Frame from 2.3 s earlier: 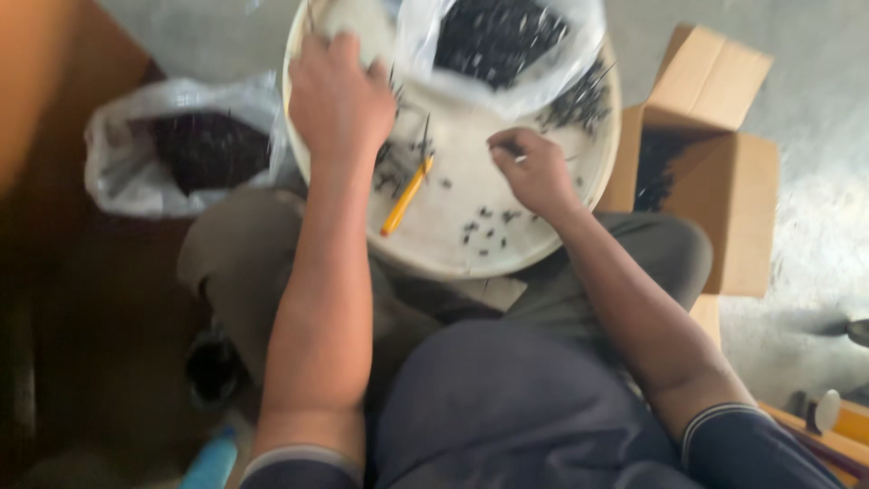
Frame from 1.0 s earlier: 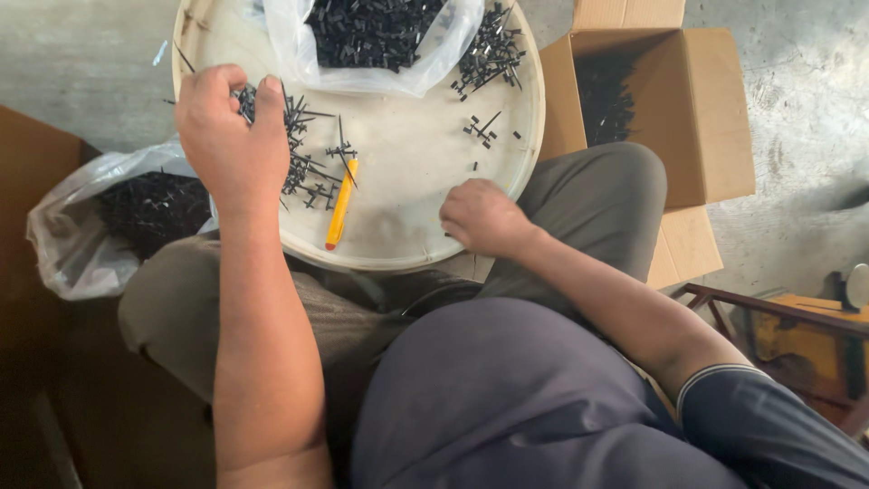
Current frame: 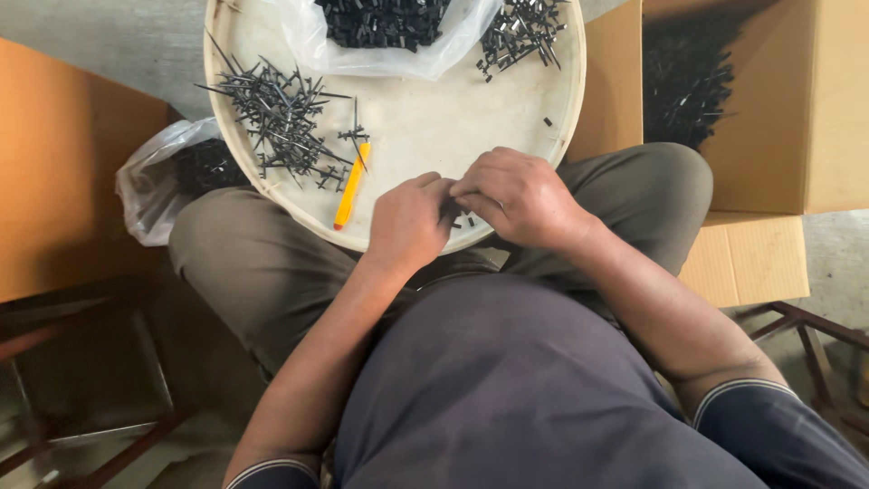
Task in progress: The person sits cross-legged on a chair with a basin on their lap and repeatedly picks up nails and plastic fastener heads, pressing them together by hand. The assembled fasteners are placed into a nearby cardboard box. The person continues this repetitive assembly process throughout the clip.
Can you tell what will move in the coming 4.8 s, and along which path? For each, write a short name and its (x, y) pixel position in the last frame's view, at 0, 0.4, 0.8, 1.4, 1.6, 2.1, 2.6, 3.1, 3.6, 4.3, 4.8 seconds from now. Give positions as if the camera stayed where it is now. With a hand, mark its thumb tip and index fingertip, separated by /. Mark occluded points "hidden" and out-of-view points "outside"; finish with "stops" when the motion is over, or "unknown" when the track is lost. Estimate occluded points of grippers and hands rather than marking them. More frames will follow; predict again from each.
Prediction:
black plastic sprue with small caps: hidden hidden hidden (446, 205) (434, 210) (440, 205) (446, 202) (450, 205) (452, 207) (302, 131) hidden
left hand: (458, 203)/(458, 191) (440, 190)/(438, 197) (451, 202)/(441, 199) (444, 187)/(431, 204) (425, 181)/(429, 208) (439, 185)/(434, 207) (435, 191)/(436, 200) (459, 213)/(452, 208) (444, 201)/(437, 198) (316, 127)/(323, 131) (271, 95)/(270, 93)
right hand: (466, 199)/(463, 185) (462, 213)/(458, 189) (476, 166)/(470, 177) (456, 214)/(464, 205) (466, 202)/(474, 194) (461, 199)/(461, 199) (474, 182)/(467, 186) (464, 188)/(468, 204) (473, 195)/(464, 206) (499, 155)/(500, 154) (503, 160)/(500, 158)

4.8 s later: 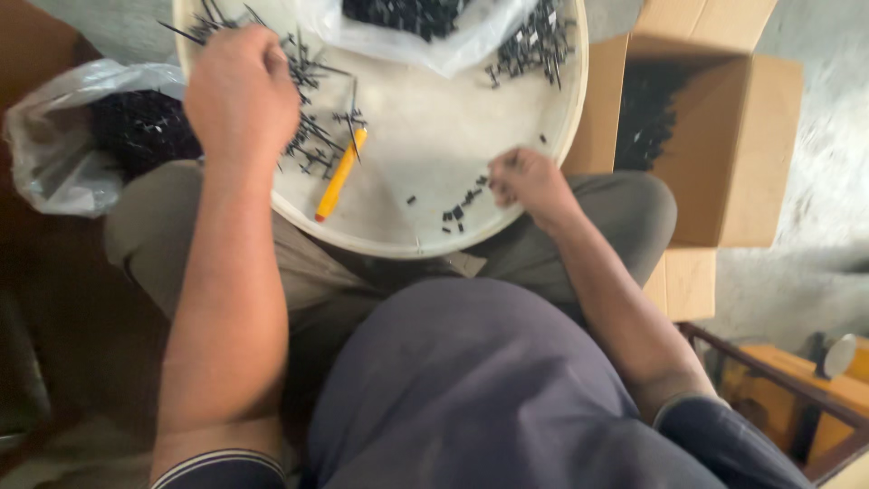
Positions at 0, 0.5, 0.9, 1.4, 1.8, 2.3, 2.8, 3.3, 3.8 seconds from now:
black plastic sprue with small caps: hidden hidden hidden (524, 122) (460, 159) (443, 216) (467, 215) (469, 205) hidden
black plastic sprue with small caps: hidden (500, 102) (494, 112) (482, 120) stops
left hand: (274, 53)/(273, 51) (308, 81)/(275, 62) (306, 81)/(278, 65) (323, 87)/(301, 65) (417, 170)/(413, 173) (449, 202)/(442, 210) (476, 221)/(469, 220) (478, 221)/(472, 216) (468, 228)/(457, 224)
right hand: (498, 171)/(494, 169) (516, 69)/(517, 39) (490, 136)/(499, 106) (521, 141)/(535, 119) (490, 192)/(482, 180) (475, 235)/(464, 224) (476, 211)/(469, 200) (486, 188)/(474, 193) (444, 206)/(451, 214)

